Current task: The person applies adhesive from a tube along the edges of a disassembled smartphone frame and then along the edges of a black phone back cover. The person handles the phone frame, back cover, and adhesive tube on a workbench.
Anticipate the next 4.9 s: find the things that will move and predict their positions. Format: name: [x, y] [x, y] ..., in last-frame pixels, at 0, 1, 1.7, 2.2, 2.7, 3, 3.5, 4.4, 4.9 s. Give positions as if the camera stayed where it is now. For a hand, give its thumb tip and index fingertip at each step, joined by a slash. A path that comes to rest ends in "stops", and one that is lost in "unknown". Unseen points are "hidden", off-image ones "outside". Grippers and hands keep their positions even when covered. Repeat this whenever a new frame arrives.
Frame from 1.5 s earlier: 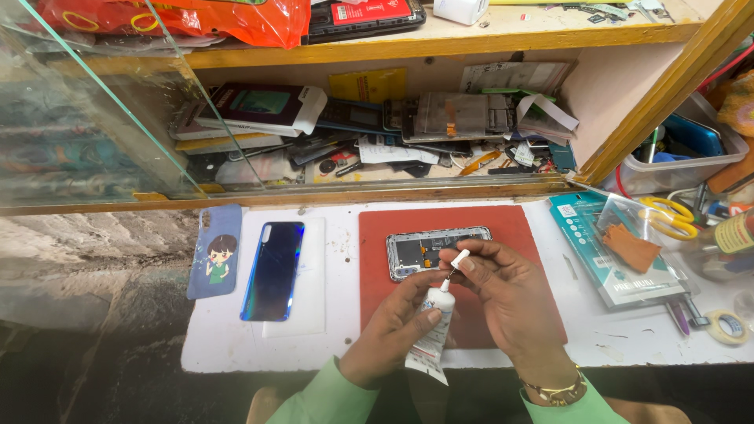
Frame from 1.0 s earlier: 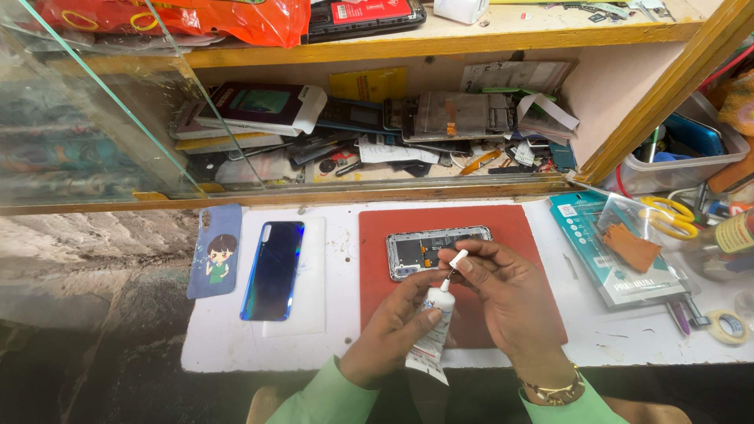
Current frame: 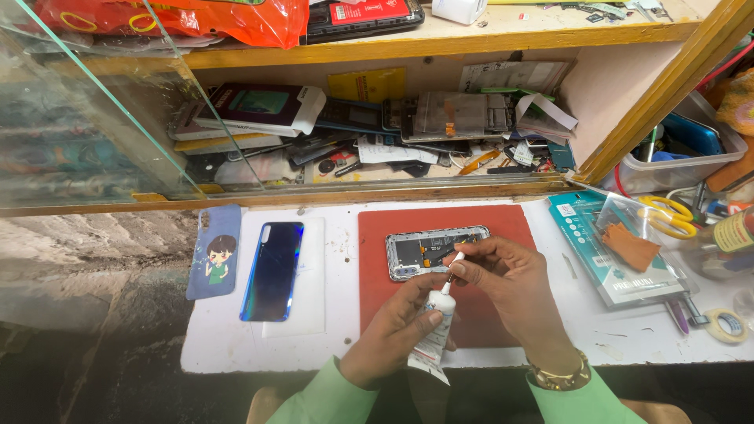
white adhesive tube: [432, 331] [434, 332] [432, 330] [432, 333] [432, 334] [432, 334] [432, 325] [662, 231] [650, 224]
small white tube cap: [457, 259] [455, 262] [449, 273] hidden hidden hidden hidden hidden [641, 192]
disassembled smartphone frame: [437, 252] [437, 252] [437, 252] [437, 252] [437, 252] [437, 252] [437, 252] [444, 255] [442, 267]
left hand: [439, 316]/[449, 281] [441, 318]/[449, 286] [439, 313]/[444, 283] [440, 316]/[441, 282] [442, 321]/[442, 283] [440, 320]/[442, 281] [433, 310]/[438, 278] [416, 296]/[390, 223] [408, 305]/[396, 226]
right hand: [460, 265]/[458, 249] [461, 269]/[457, 252] [455, 274]/[449, 263] [453, 289]/[458, 288] [439, 283]/[459, 289] [442, 291]/[455, 291] [449, 290]/[454, 289] [705, 240]/[712, 235] [706, 259]/[723, 251]

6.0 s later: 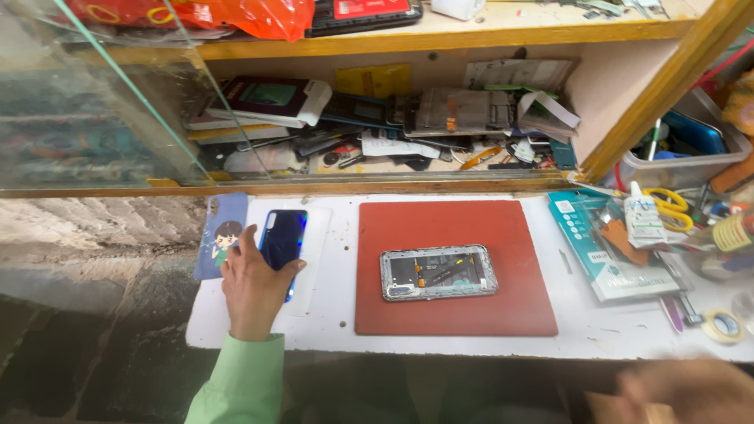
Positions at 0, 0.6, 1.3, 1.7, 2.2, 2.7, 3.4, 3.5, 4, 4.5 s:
glossy blue phone back cover with black inside: [279, 251] [282, 251] [276, 236] [355, 240] [418, 264] [461, 259] [442, 269] [442, 269] [466, 224] [475, 221]
left hand: [302, 267]/[250, 228] [303, 265]/[253, 223] [277, 233]/[261, 217] [354, 245]/[340, 229] [425, 273]/[409, 249] [370, 287]/[361, 272] [388, 311]/[371, 244] [388, 310]/[372, 240] [373, 297]/[373, 243] [372, 290]/[372, 243]
right hand: [635, 401]/[621, 389] outside/[474, 423] [473, 422]/[462, 409] [456, 357]/[471, 315] [460, 325]/[471, 290] [511, 293]/[501, 245] [490, 295]/[480, 251] [490, 295]/[478, 249] [503, 263]/[505, 217] [559, 236]/[567, 213]

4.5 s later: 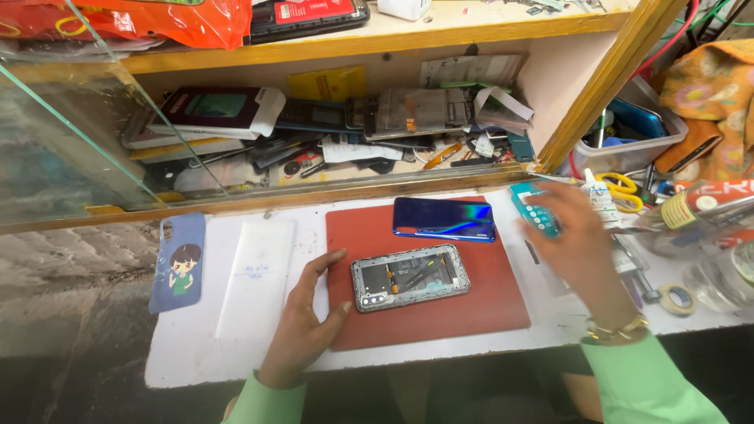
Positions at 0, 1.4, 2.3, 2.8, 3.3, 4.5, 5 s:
white adhesive tube: [602, 205] [429, 386] [457, 347] [501, 324] [465, 315] [424, 315] [433, 313]
small white tube cap: [589, 175] hidden [326, 328] [305, 295] [282, 261] stops
left hand: [345, 305]/[340, 255] [379, 407]/[387, 375] [325, 310]/[325, 337] [338, 287]/[307, 256] [372, 324]/[349, 261] [372, 329]/[351, 266] [371, 330]/[352, 265]
right hand: [524, 229]/[530, 206] [450, 399]/[440, 361] [456, 369]/[458, 341] [499, 345]/[504, 316] [466, 334]/[468, 312] [422, 332]/[420, 307] [428, 330]/[429, 304]

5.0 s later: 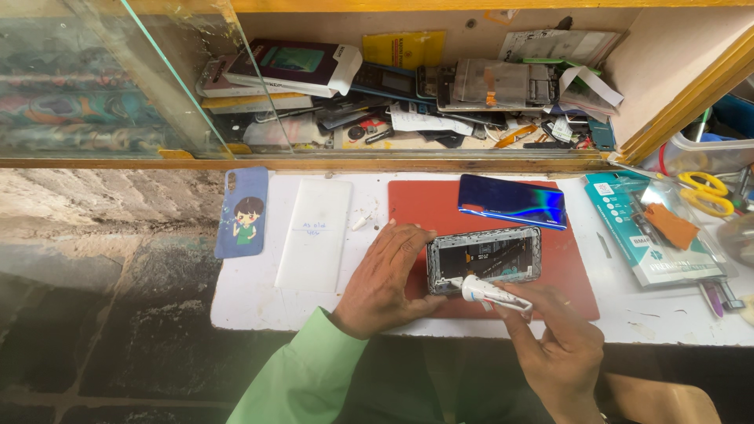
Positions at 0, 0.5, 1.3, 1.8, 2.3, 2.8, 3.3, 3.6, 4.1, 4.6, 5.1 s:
white adhesive tube: [491, 294] [501, 294] [504, 302] [481, 300] [476, 305] [482, 310] [497, 306] [501, 306] [502, 307] [505, 303] [505, 301]
right hand: [503, 308]/[509, 282] [513, 308]/[516, 283] [516, 316]/[525, 291] [496, 313]/[503, 288] [493, 323]/[498, 292] [498, 326]/[504, 298] [511, 320]/[517, 294] [513, 319]/[521, 295] [515, 321]/[523, 297] [516, 317]/[527, 293] [518, 317]/[528, 292]

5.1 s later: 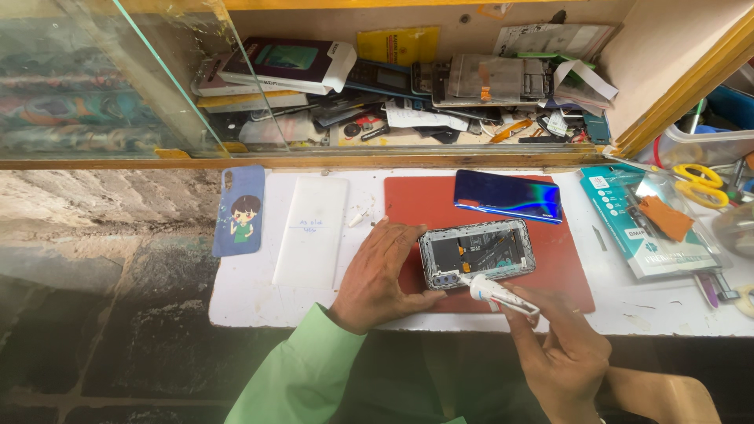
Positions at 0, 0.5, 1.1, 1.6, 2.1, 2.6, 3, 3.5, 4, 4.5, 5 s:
white adhesive tube: [500, 294] [475, 300] [472, 303] [480, 293] [500, 293] [487, 302] [476, 303] [530, 291] [611, 232] [586, 205] [632, 196]
disassembled smartphone frame: [476, 253] [473, 255] [473, 255] [473, 256] [475, 256] [473, 255] [473, 256] [471, 253] [490, 242] stops
glossy blue phone back cover with black inside: [508, 197] [508, 197] [508, 197] [508, 197] [508, 197] [508, 197] [508, 197] [508, 197] [508, 197] [515, 197] [548, 181]
left hand: [440, 294]/[423, 225] [440, 295]/[423, 226] [436, 295]/[422, 227] [440, 295]/[422, 226] [440, 296]/[423, 226] [442, 294]/[421, 225] [440, 295]/[422, 225] [429, 288]/[412, 224] [446, 214]/[427, 190] [468, 186]/[463, 197] [487, 177]/[485, 162]
right hand: [513, 310]/[522, 285] [490, 313]/[497, 287] [487, 320]/[493, 291] [494, 308]/[501, 282] [511, 305]/[518, 281] [500, 316]/[506, 290] [488, 317]/[495, 289] [542, 307]/[554, 291] [629, 241]/[621, 223] [597, 212]/[593, 199] [646, 209]/[634, 191]

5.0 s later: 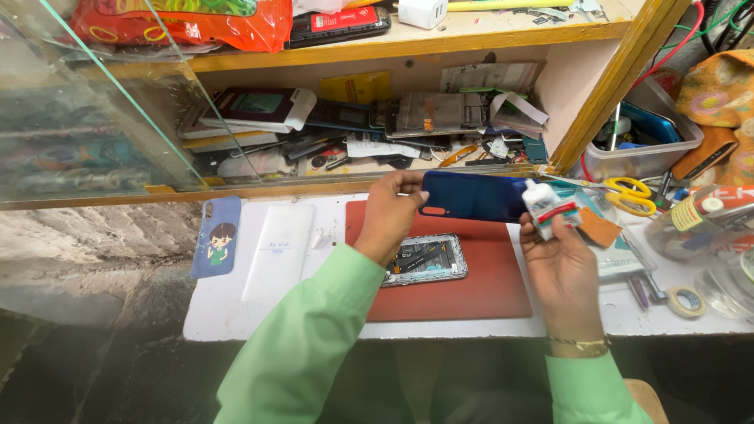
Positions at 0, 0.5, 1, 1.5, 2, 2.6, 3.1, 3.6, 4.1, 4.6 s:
white adhesive tube: [549, 207] [442, 310] [422, 254] [437, 242] [479, 294] [440, 292] [393, 292] [385, 291] stops
glossy blue phone back cover with black inside: [474, 197] [314, 277] [330, 327] [379, 323] [403, 294] stops
left hand: [423, 196]/[423, 184] [239, 290]/[234, 280] [265, 352]/[263, 331] [319, 334]/[326, 319] [354, 300]/[359, 289] [382, 289]/[380, 280] [375, 287]/[379, 279] stops
right hand: [559, 218]/[552, 203] [471, 306]/[449, 295] [448, 252]/[437, 243] [461, 239]/[450, 228] [497, 304]/[492, 292] [447, 310]/[456, 286] [400, 301]/[405, 284] [392, 300]/[396, 283] stops

